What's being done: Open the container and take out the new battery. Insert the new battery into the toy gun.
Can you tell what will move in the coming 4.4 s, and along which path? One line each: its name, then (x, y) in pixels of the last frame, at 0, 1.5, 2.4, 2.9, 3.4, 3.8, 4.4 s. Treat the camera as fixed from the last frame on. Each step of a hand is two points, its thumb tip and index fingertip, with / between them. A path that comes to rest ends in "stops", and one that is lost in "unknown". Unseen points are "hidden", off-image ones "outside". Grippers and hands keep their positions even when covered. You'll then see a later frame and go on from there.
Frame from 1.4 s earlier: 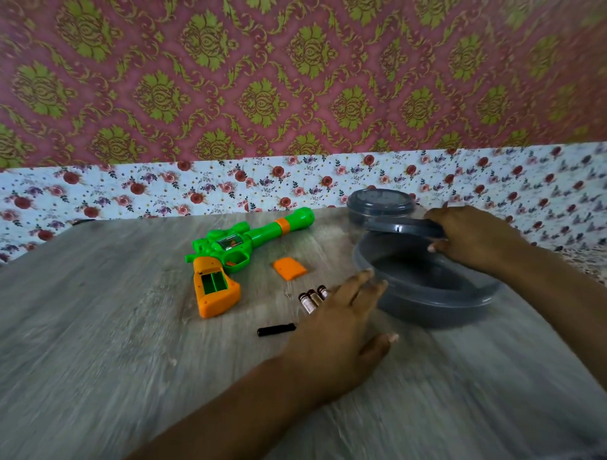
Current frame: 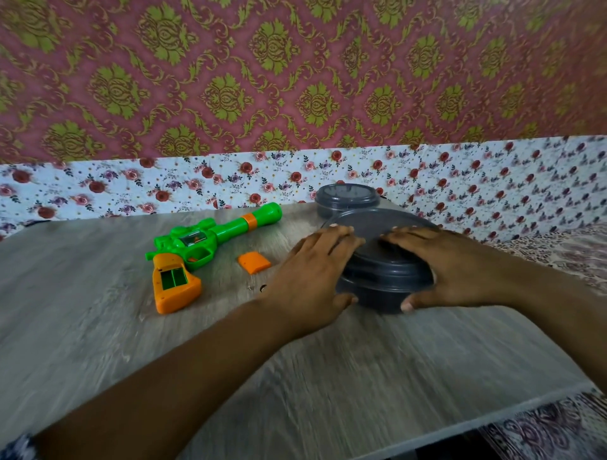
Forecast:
large translucent gray container lid: (381, 245) (390, 249) (362, 238) stops
green and orange toy gun: (194, 245) (194, 245) (194, 245) (171, 242) (176, 241) (169, 232) (171, 218)
AA battery: (281, 284) (281, 284) (281, 284) (277, 288) (260, 246) (201, 224) (175, 234)
left hand: (361, 291)/(366, 232) (340, 220)/(339, 225) (215, 213)/(213, 210) (181, 249)/(147, 250) (195, 256)/(168, 270) (191, 256)/(177, 267) (148, 223)/(177, 236)
right hand: (394, 310)/(375, 229) (385, 217)/(390, 237) (290, 223)/(288, 221) (294, 299)/(282, 289) (271, 262)/(260, 237) (220, 225)/(205, 218) (179, 249)/(174, 243)

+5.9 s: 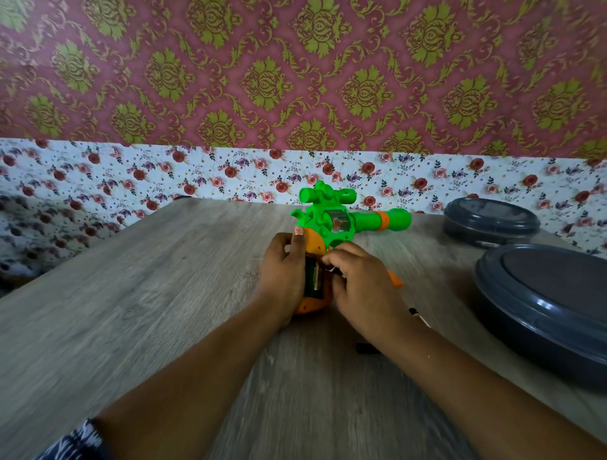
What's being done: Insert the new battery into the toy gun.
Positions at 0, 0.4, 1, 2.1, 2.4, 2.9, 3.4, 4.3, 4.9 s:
green and orange toy gun: (328, 226) (328, 225) (335, 226) (329, 221) (331, 224) (329, 227) (339, 227) (346, 227) (361, 227)
AA battery: hidden hidden (425, 327) (322, 266) (316, 275) (319, 277) (321, 279) (320, 272) (327, 274)
left hand: (297, 225)/(307, 238) (297, 226)/(306, 239) (301, 224)/(308, 233) (297, 230)/(313, 242) (296, 230)/(313, 241) (296, 230)/(312, 243) (292, 225)/(321, 236) (315, 243)/(331, 246) (342, 264)/(342, 257)
right hand: (335, 272)/(316, 263) (326, 278)/(318, 279) (405, 315)/(421, 305) (324, 254)/(328, 248) (307, 270)/(320, 261) (308, 293)/(297, 270) (337, 271)/(339, 264) (324, 281)/(321, 259) (341, 255)/(359, 268)

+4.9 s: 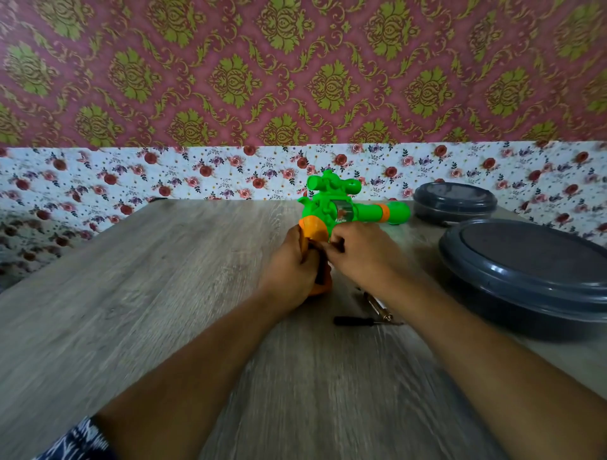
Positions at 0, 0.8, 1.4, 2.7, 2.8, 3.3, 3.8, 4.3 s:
green and orange toy gun: (333, 212) (324, 216) (317, 216) (316, 219) (316, 218) (313, 217) (321, 215) (319, 217)
AA battery: (377, 306) (376, 291) (326, 252) hidden hidden (295, 250) stops
left hand: (317, 248)/(318, 242) (302, 247)/(309, 239) (310, 244)/(312, 248) (304, 241)/(312, 245) (305, 243)/(310, 247) (283, 219)/(316, 234) (288, 217)/(317, 234) (280, 215)/(310, 235)
right hand: (316, 240)/(334, 251) (361, 285)/(375, 291) (330, 258)/(324, 248) (301, 266)/(297, 257) (300, 266)/(297, 261) (306, 262)/(296, 253) (311, 267)/(298, 260) (311, 269)/(300, 269)

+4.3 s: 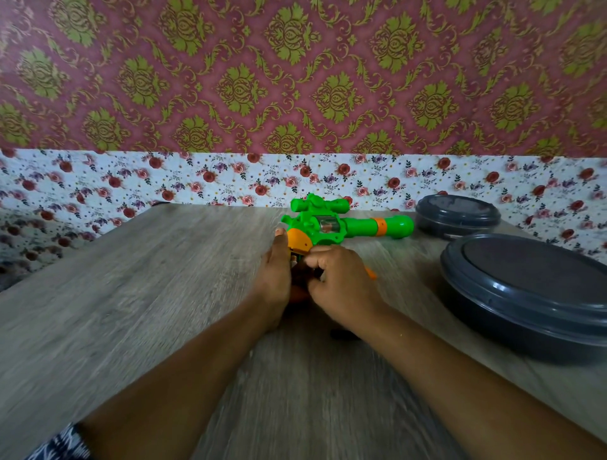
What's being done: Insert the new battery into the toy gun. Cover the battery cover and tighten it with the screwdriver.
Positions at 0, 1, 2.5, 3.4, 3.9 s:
orange battery cover: (370, 272) (356, 276) (294, 275) (296, 259) (300, 264)
left hand: (280, 224)/(310, 244) (272, 229)/(295, 244) (289, 236)/(317, 244) (291, 241)/(292, 245) (290, 246)/(287, 248)
right hand: (309, 280)/(299, 279) (367, 283)/(350, 262) (310, 267)/(294, 251) (354, 271)/(349, 270) (354, 297)/(353, 297)

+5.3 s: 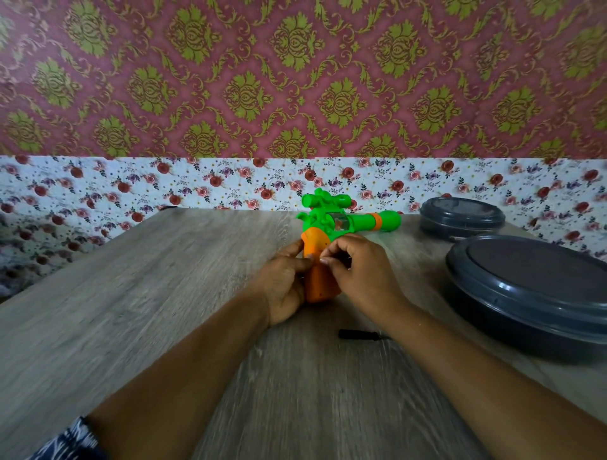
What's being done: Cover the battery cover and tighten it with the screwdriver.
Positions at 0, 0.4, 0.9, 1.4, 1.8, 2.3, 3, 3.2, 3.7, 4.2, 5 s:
small black-handled screwdriver: (370, 336) (370, 336) (370, 336) (370, 336) (347, 261) (347, 232) (334, 245) stops
left hand: (318, 255)/(320, 234) (318, 257)/(329, 233) (310, 257)/(323, 238) (303, 254)/(308, 240) (306, 256)/(311, 239) (308, 256)/(313, 236) (308, 257)/(313, 238) (307, 256)/(305, 239) (308, 255)/(309, 236) stops
right hand: (323, 258)/(322, 259) (318, 260)/(321, 264) (327, 264)/(307, 266) (369, 350)/(372, 330) (340, 260)/(342, 264) (340, 231)/(334, 233) (330, 234)/(329, 246) (328, 237)/(326, 247) (325, 241)/(323, 248) (320, 247)/(319, 248) (321, 243)/(327, 250)

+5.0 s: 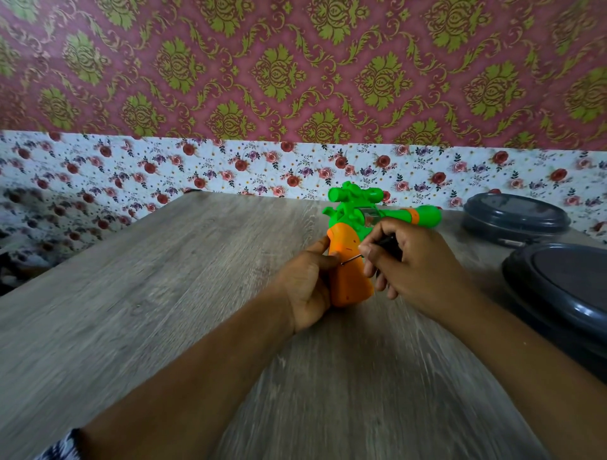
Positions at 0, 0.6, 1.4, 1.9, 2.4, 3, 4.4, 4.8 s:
right hand: (358, 243)/(364, 252) (358, 238)/(384, 253) (358, 251)/(363, 241) (357, 239)/(367, 236) (365, 233)/(373, 230) (352, 237)/(373, 249) (347, 234)/(378, 254) (352, 246)/(357, 243)

